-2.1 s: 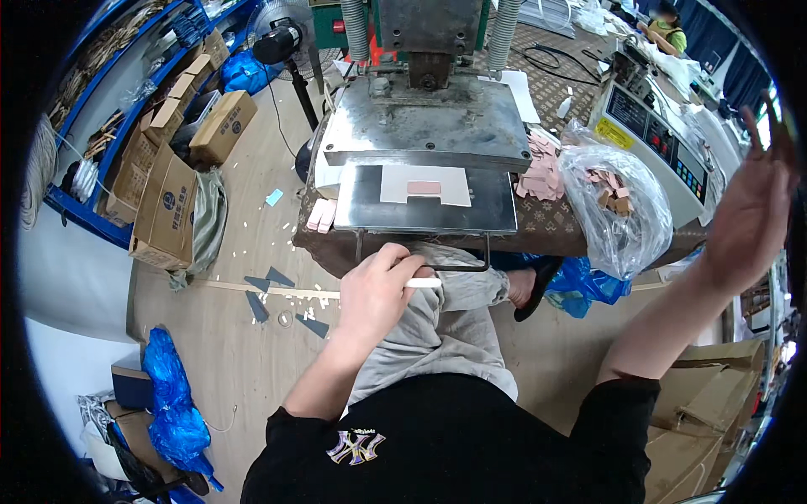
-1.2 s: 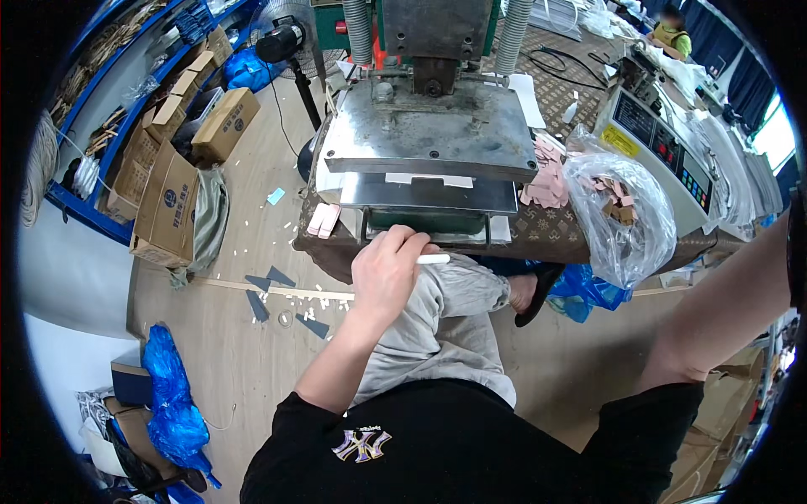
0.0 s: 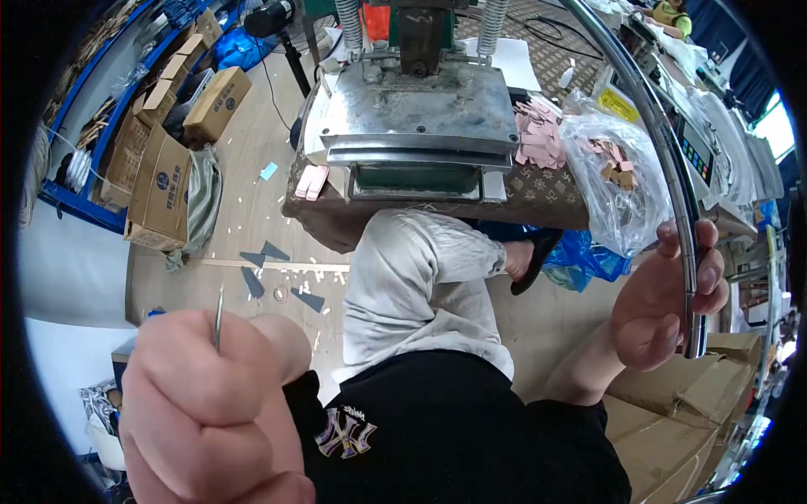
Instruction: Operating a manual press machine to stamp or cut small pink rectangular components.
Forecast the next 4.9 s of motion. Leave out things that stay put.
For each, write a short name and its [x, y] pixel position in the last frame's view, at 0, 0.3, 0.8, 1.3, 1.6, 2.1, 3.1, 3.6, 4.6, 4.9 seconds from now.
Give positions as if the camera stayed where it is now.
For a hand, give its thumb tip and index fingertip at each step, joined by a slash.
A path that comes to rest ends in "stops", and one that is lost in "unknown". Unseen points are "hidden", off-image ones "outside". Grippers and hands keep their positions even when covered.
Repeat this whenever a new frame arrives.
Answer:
white-handled awl: [218, 330] [206, 342] [286, 318] [397, 216] [410, 215] [405, 216] [406, 215] [406, 214] [415, 218] [416, 220]
chrome press lever: [658, 126] [662, 132] [646, 112] [635, 86] [626, 76] [619, 69] [625, 70] [627, 76] [631, 86] [629, 83]
left hand: outside outside [305, 385]/[328, 244] [423, 199]/[420, 185] [427, 193]/[415, 199] [422, 194]/[412, 201] unknown
right hand: [666, 323]/[700, 302] [669, 324]/[705, 300] [655, 344]/[688, 309] [656, 319]/[690, 266] [648, 322]/[671, 271] [641, 314]/[664, 277] [648, 309]/[664, 273] unknown

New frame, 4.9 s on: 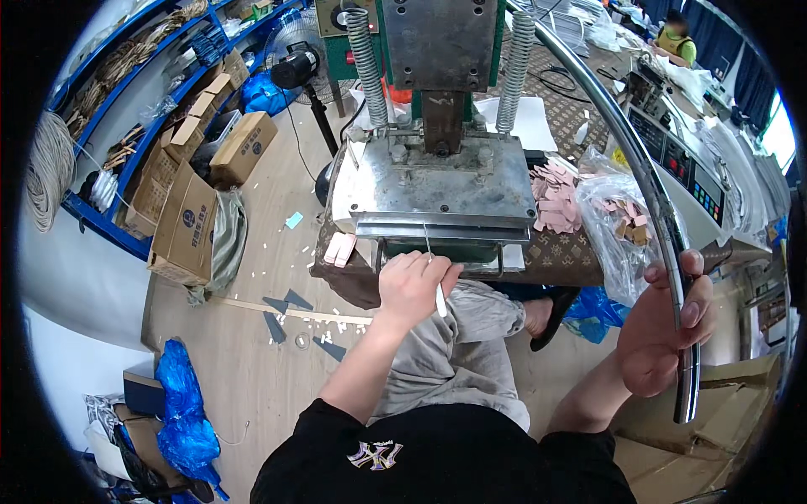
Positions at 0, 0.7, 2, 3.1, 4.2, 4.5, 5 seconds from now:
left hand: [458, 266]/[441, 271] [461, 268]/[453, 254] [455, 264]/[448, 261] stops
right hand: [661, 378]/[687, 333] [657, 382]/[691, 329] [658, 378]/[685, 336] [658, 383]/[690, 331] [662, 379]/[682, 326] [680, 389]/[682, 326] [686, 391]/[684, 326]

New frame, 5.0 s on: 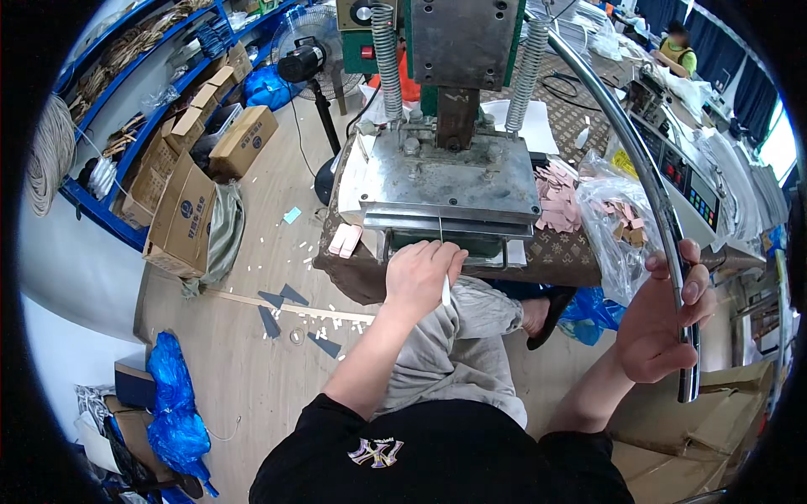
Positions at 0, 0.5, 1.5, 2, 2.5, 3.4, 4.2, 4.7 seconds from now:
right hand: [688, 375]/[683, 314] [685, 379]/[682, 316] [682, 383]/[680, 321] [682, 373]/[684, 317] [676, 381]/[680, 324] [680, 377]/[681, 321] [694, 361]/[705, 311] [704, 363]/[705, 322]

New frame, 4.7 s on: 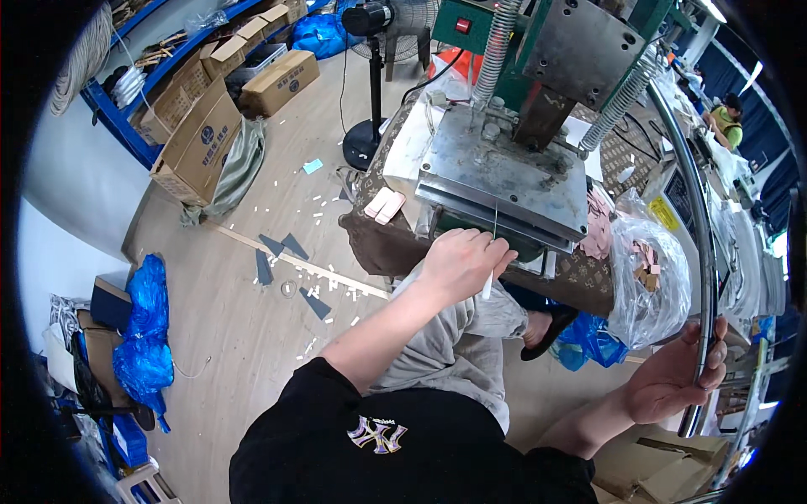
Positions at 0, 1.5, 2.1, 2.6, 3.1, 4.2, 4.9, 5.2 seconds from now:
white-handled awl: [488, 275] [471, 277] [453, 290] [452, 243] [453, 237] [426, 257] [388, 317] [386, 332]
pink rectangular piece: hidden [502, 217] [502, 217] [502, 217] [501, 218] [513, 222] [489, 324] [489, 337]
left hand: [507, 255]/[495, 253] [494, 260]/[489, 258] [483, 282]/[490, 267] [477, 234]/[477, 230] [481, 235]/[479, 230] [483, 240]/[481, 229] [453, 314]/[446, 309] [452, 329]/[433, 322]
right hand: [697, 409]/[709, 373] [734, 396]/[752, 352] [517, 286]/[538, 242] [492, 297]/[517, 248] unknown

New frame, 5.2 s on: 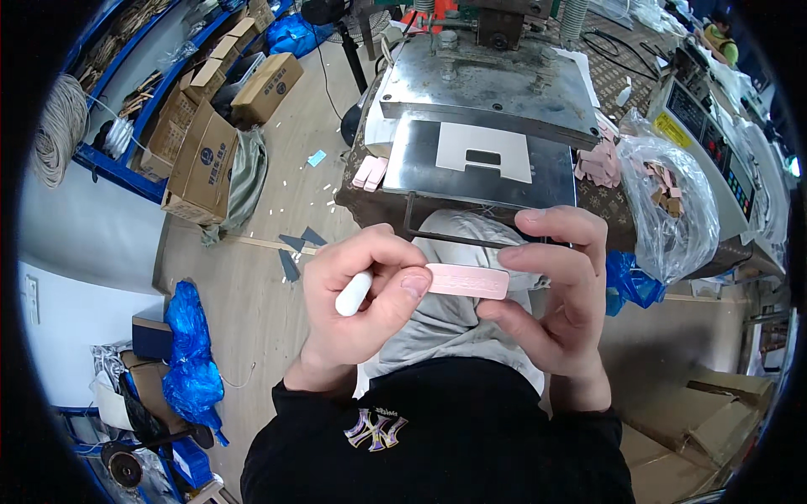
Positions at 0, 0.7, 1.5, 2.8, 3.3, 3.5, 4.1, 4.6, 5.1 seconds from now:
white-handled awl: [354, 291] [380, 275] [354, 201] [431, 178] [463, 203] [463, 202] [478, 196] [490, 196] [461, 193]
pink rectangular piece: [467, 281] [463, 273] [380, 185] hidden hidden hidden hidden hidden hidden
pink rectangular piece: hidden hidden hidden [468, 172] [483, 164] [483, 161] [489, 163] [485, 162] [482, 160]
left hand: [422, 277]/[408, 275] [440, 279]/[431, 272] [378, 188]/[385, 187] [427, 175]/[432, 164] [462, 201]/[476, 170] [460, 201]/[475, 168] [474, 196]/[481, 159] [483, 199]/[492, 162] [465, 195]/[457, 165]
right hand: [481, 308]/[506, 262] [481, 296]/[493, 263] [607, 171]/[620, 156] [554, 224]/[564, 190] [492, 227]/[505, 177] [491, 225]/[504, 174] [492, 214]/[503, 161] [504, 219]/[517, 163] [624, 232]/[647, 181]

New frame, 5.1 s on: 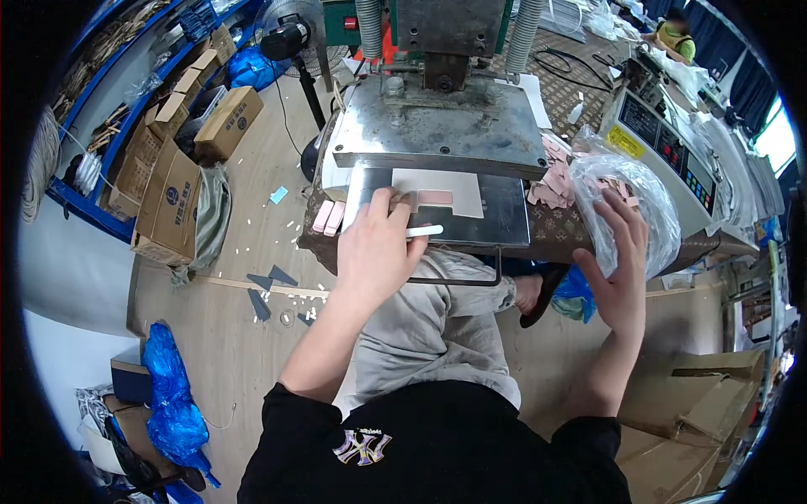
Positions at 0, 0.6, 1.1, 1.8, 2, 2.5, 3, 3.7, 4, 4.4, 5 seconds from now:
white-handled awl: [416, 232] [442, 240] [447, 235] [419, 292] [411, 310] [417, 279] [412, 276] [408, 293] [405, 297] [404, 289] [400, 291]
sliding metal tray with handle: [438, 213] [438, 213] [438, 213] [441, 208] [441, 209] [439, 197] [439, 197] [435, 204] stops
chrome press lever: hidden hidden hidden outside outside hidden hidden [611, 125] [618, 125] [587, 121] [586, 122]
left hand: [420, 234]/[411, 206] [448, 233]/[440, 200] [457, 234]/[442, 198] [429, 288]/[430, 264] [423, 296]/[423, 280] [422, 263]/[424, 250] [419, 259]/[420, 245] [416, 268]/[413, 253] [417, 291]/[406, 291] [414, 278]/[404, 282] [407, 281]/[400, 284]
right hand: [578, 254]/[598, 202] [721, 228]/[755, 165] unknown

